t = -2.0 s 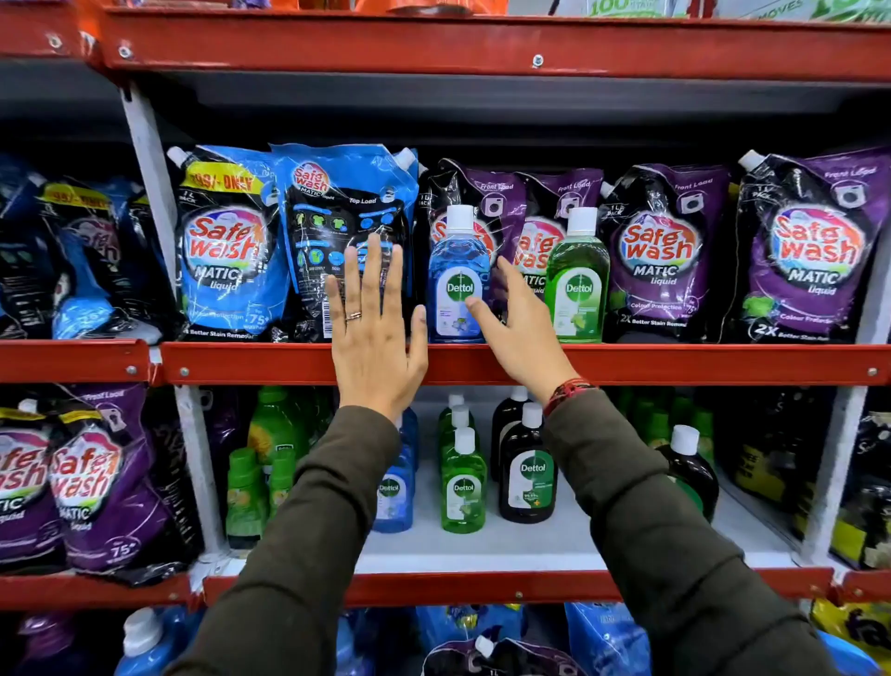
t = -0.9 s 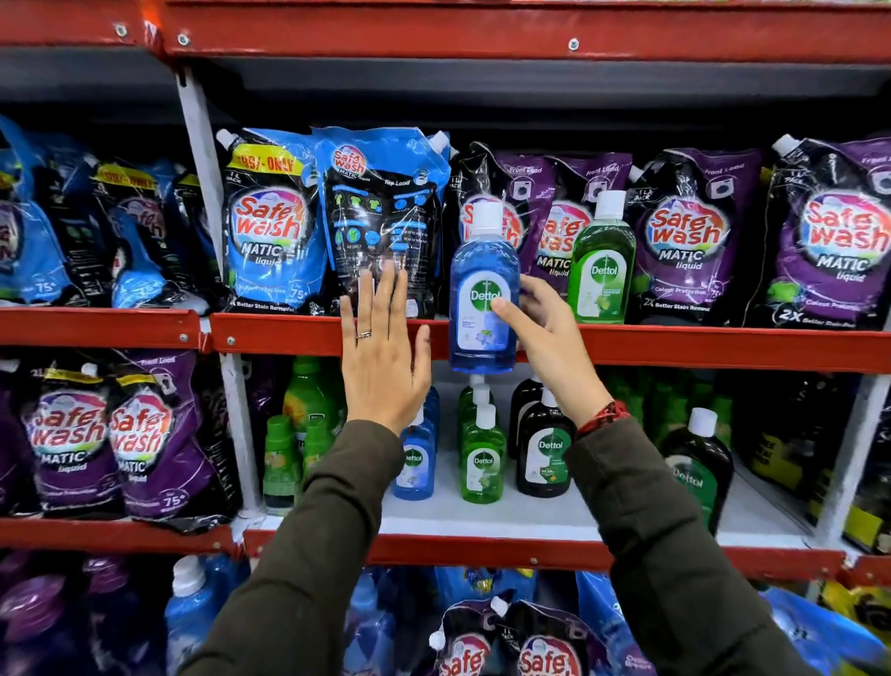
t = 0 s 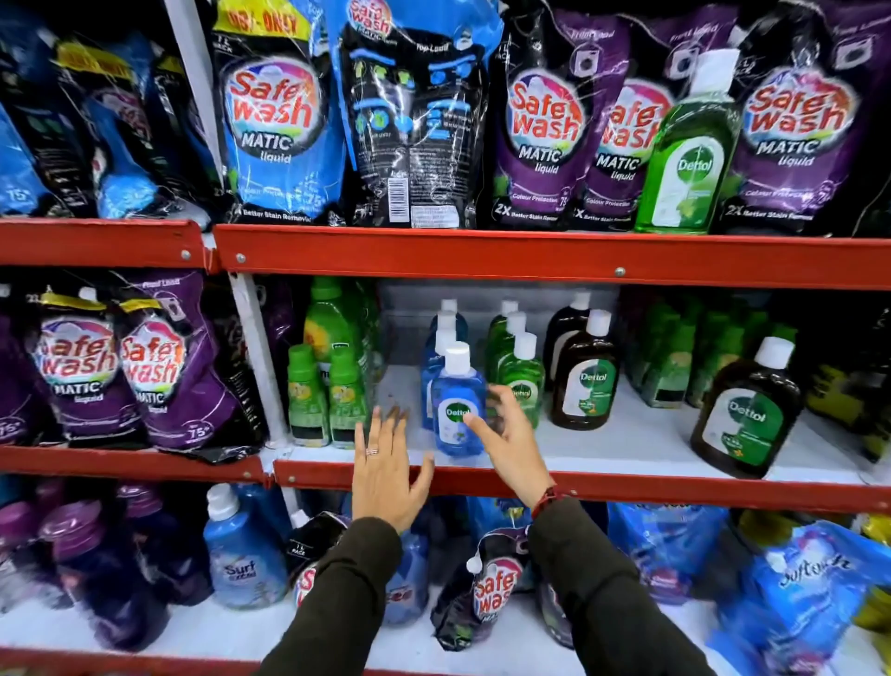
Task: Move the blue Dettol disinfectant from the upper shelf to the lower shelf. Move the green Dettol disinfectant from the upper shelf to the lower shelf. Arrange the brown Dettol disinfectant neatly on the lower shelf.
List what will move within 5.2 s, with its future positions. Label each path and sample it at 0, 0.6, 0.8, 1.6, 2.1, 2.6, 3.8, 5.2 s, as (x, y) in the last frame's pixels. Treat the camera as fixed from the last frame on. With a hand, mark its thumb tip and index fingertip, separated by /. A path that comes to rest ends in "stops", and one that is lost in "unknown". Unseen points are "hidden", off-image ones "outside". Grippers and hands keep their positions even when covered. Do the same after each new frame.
green Dettol bottle: (689, 156) (689, 156) (689, 156) (689, 156) (689, 159) (702, 126) (551, 406) (525, 414)
left hand: (430, 453)/(401, 425) (436, 450)/(402, 415) (433, 448)/(400, 414) (553, 320)/(537, 261) (587, 244)/(566, 182) (588, 245)/(564, 180) (515, 463)/(495, 417) (512, 475)/(489, 432)
right hand: (469, 417)/(478, 393) (455, 419)/(465, 394) (465, 418)/(471, 398) (621, 302)/(644, 266) (709, 175)/(708, 149) (720, 139)/(725, 110) (565, 417)/(574, 388) (705, 399)/(737, 379)

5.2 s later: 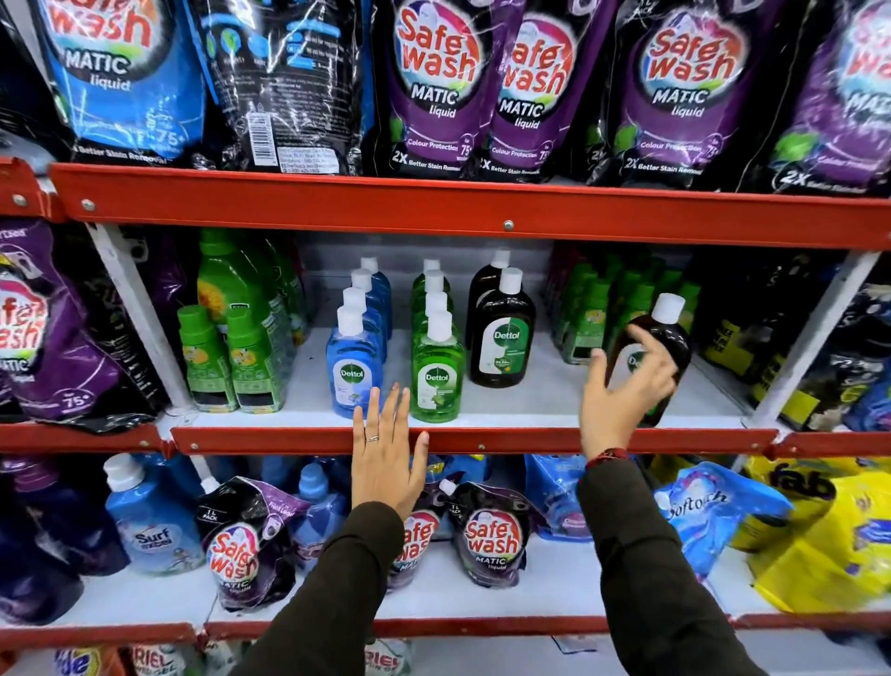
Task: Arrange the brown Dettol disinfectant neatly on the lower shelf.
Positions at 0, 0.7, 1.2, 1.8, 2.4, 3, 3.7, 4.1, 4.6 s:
brown Dettol bottle: (650, 360) (617, 356) (523, 358) (516, 360) (524, 361) (520, 359) stops
left hand: (420, 433)/(400, 392) (415, 430)/(393, 390) (421, 433)/(402, 390) (422, 431)/(402, 389) (525, 378)/(489, 345) (515, 370)/(477, 351) (418, 362)/(409, 347) (414, 363)/(407, 346) (410, 391)/(391, 362)
right hand: (598, 354)/(628, 334) (609, 359)/(635, 347) (529, 374)/(542, 346) (523, 376)/(528, 344) (545, 352)/(549, 333) (550, 358)/(545, 341) (465, 370)/(462, 353) (456, 369)/(453, 350) (460, 388)/(468, 366)

